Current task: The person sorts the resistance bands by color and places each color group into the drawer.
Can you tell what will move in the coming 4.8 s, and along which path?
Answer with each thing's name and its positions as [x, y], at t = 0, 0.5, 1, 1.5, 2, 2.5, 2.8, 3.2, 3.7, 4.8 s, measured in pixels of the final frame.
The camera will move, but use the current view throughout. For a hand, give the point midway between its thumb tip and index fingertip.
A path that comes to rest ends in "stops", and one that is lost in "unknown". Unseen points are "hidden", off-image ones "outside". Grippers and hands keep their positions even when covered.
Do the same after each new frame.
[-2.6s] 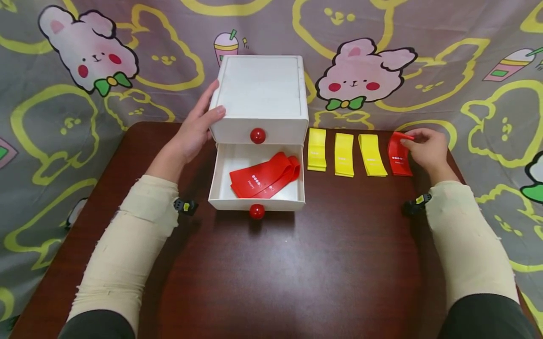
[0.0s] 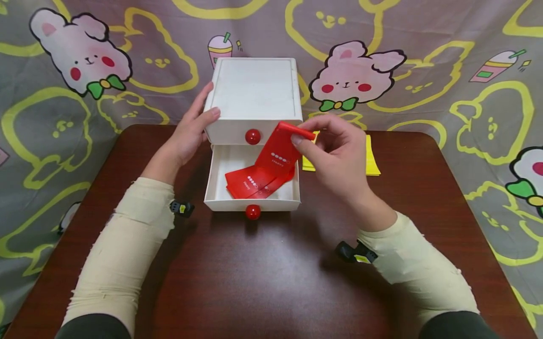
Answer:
red resistance band: [281, 153] [240, 169] [253, 171] [257, 177] [264, 180] [266, 175] stops
right hand: [300, 131] [250, 151] [253, 154] [266, 163] [291, 175] [299, 200] [289, 211] [267, 217] [256, 216] [253, 199]

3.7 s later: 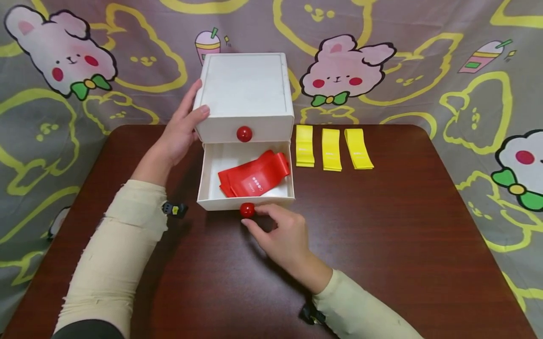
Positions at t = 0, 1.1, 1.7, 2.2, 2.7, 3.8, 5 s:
white middle drawer with red knob: [246, 185] [245, 176] [246, 165] [246, 157] [246, 152] stops
right hand: [249, 216] [246, 198] [247, 177] [246, 164] [247, 156] [248, 173] [247, 187]

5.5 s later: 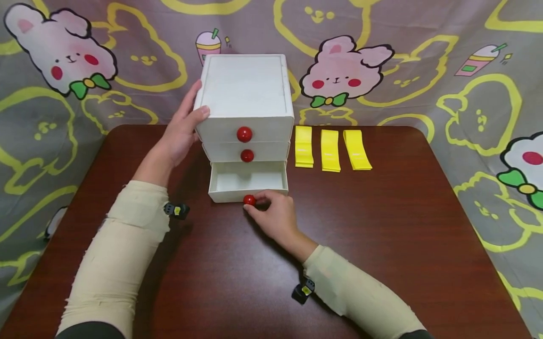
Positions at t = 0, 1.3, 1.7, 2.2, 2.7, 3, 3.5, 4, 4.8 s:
white bottom drawer with red knob: [249, 184] [249, 196] stops
right hand: [248, 203] [266, 233] [290, 210] [314, 145] [321, 105] [321, 97] [319, 102] [313, 117] [308, 129]

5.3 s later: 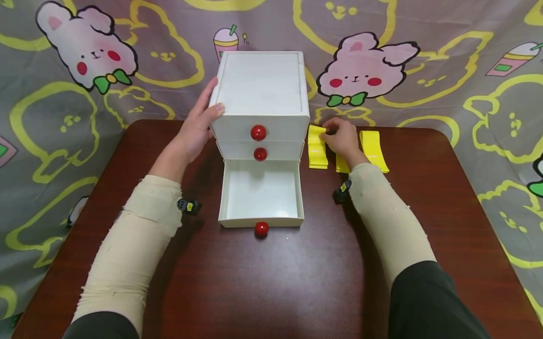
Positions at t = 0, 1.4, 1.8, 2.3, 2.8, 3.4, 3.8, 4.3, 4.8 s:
yellow resistance band: [317, 147] [322, 145] [328, 141] [320, 151] [278, 175] [246, 194] [257, 193] [267, 193] [271, 191]
right hand: [323, 131] [332, 127] [340, 126] [337, 137] [288, 163] [252, 183] [262, 179] [272, 173] [286, 166]

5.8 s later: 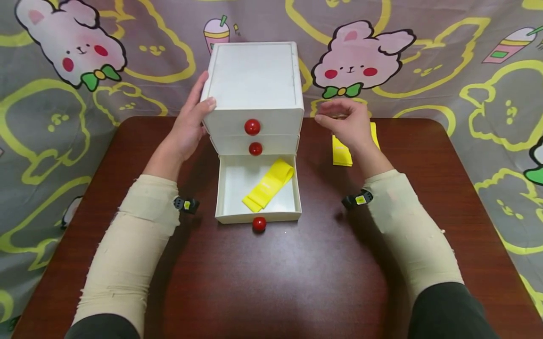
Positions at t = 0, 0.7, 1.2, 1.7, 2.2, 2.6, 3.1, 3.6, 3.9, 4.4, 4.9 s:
yellow resistance band: [341, 151] [341, 151] [341, 144] [340, 144] [340, 144] [340, 145] [344, 146] [346, 147] [333, 152] [293, 160] [256, 177]
right hand: [319, 110] [338, 113] [344, 123] [344, 127] [347, 125] [350, 127] [357, 129] [364, 132] [354, 135] [309, 144] [261, 166]

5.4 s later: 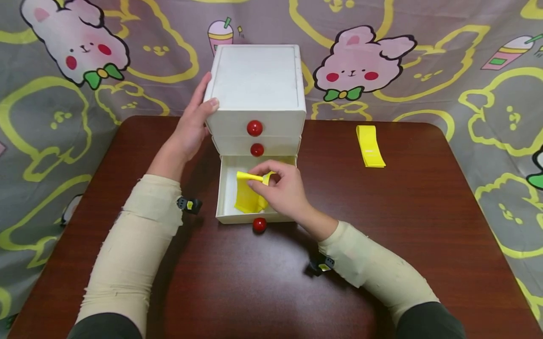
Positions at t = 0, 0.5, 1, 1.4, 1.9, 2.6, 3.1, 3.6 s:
yellow resistance band: [249, 193] [256, 193] [261, 192] [264, 190] stops
right hand: [249, 178] [259, 176] [269, 174] [278, 171] [301, 169] [353, 134] [367, 123] [372, 125]

